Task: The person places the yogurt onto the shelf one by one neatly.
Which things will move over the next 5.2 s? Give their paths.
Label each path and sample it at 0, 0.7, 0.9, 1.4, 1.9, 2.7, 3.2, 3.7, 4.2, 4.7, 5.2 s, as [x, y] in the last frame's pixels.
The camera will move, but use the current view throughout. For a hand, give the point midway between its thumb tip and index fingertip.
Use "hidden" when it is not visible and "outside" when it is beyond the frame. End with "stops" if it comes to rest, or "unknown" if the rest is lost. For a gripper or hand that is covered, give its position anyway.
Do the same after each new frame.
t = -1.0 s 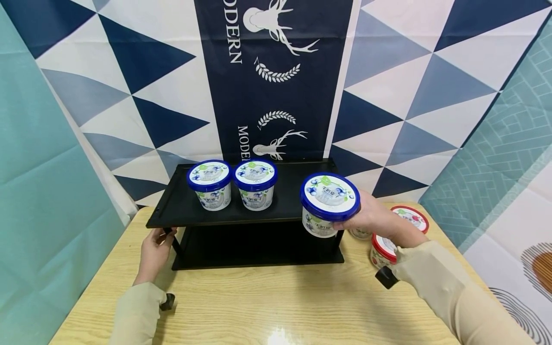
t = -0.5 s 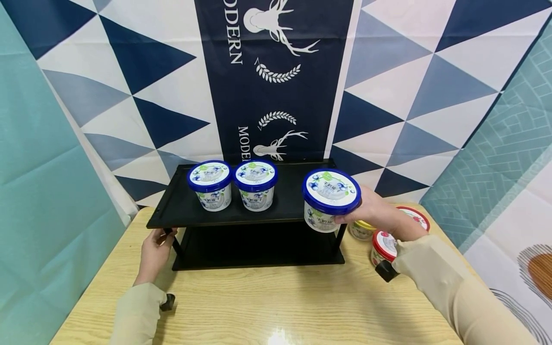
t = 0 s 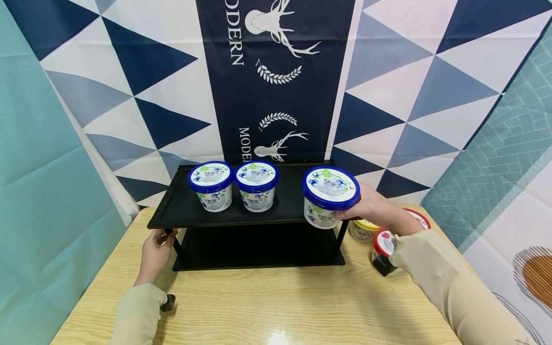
yogurt tub with blue lid: [329, 196] [325, 193] [324, 191] [323, 189] [319, 188] [313, 185] [307, 185] stops
right hand: [338, 197] [334, 194] [333, 192] [331, 190] [328, 189] [322, 186] [317, 186] [312, 187] stops

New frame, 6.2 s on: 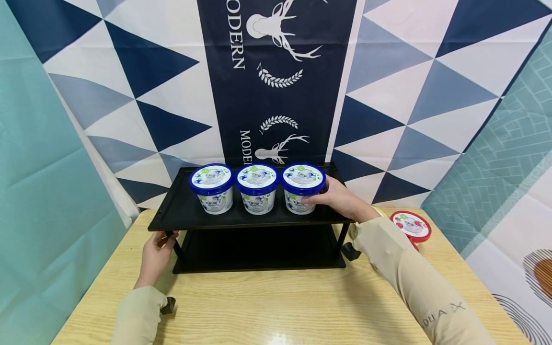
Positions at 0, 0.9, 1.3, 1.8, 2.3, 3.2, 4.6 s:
right hand: [313, 187] [317, 187] [337, 186] [363, 189] [386, 200] [432, 237] [422, 261]

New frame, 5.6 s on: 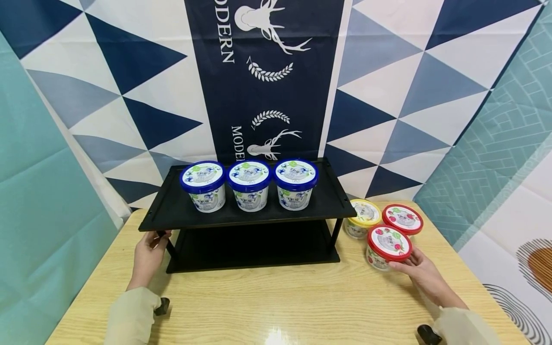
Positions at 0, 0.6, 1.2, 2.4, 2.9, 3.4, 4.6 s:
yogurt tub with red lid: [388, 247] [388, 247] [388, 248] [389, 247] [385, 248] [378, 248] [364, 250]
right hand: [405, 250] [399, 248] [396, 247] [399, 246] [395, 248] [388, 247] [374, 248]

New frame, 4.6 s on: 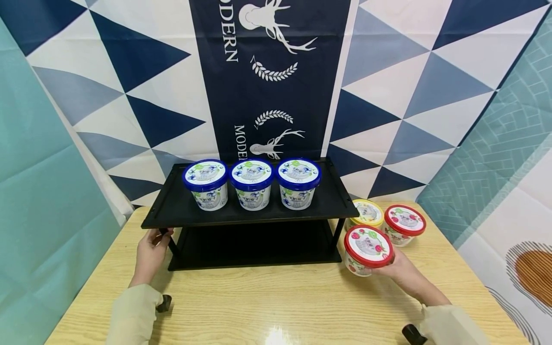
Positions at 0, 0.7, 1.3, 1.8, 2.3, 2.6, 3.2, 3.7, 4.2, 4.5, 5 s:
yogurt tub with red lid: [367, 251] [359, 252] [352, 252] [348, 252] [344, 252] [342, 252] [337, 251] [332, 250] [328, 250] [324, 249] [315, 248]
right hand: [376, 249] [372, 251] [361, 249] [361, 252] [352, 250] [350, 249] [346, 249] [341, 246] [336, 247] [331, 246] [323, 248]

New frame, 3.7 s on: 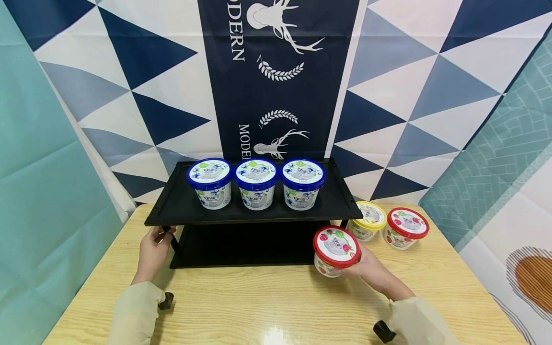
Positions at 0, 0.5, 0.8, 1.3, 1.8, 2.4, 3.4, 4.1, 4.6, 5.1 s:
yogurt tub with red lid: [335, 251] [330, 251] [326, 250] [317, 249] [311, 250] [307, 248] [299, 246] [291, 242] [280, 241] [269, 240]
right hand: [343, 247] [338, 248] [334, 247] [325, 249] [321, 250] [317, 248] [310, 246] [300, 242] [288, 238] [278, 237]

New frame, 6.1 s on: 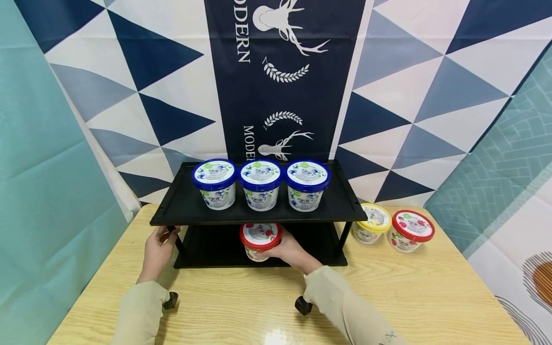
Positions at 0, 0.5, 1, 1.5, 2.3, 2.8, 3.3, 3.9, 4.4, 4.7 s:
yogurt tub with red lid: [260, 240] [255, 239] [252, 238] [247, 237] [238, 237] [231, 236] [226, 236] stops
right hand: [270, 236] [264, 235] [261, 234] [255, 234] [244, 234] [238, 232] [235, 231] [233, 231] [232, 232] [240, 235]

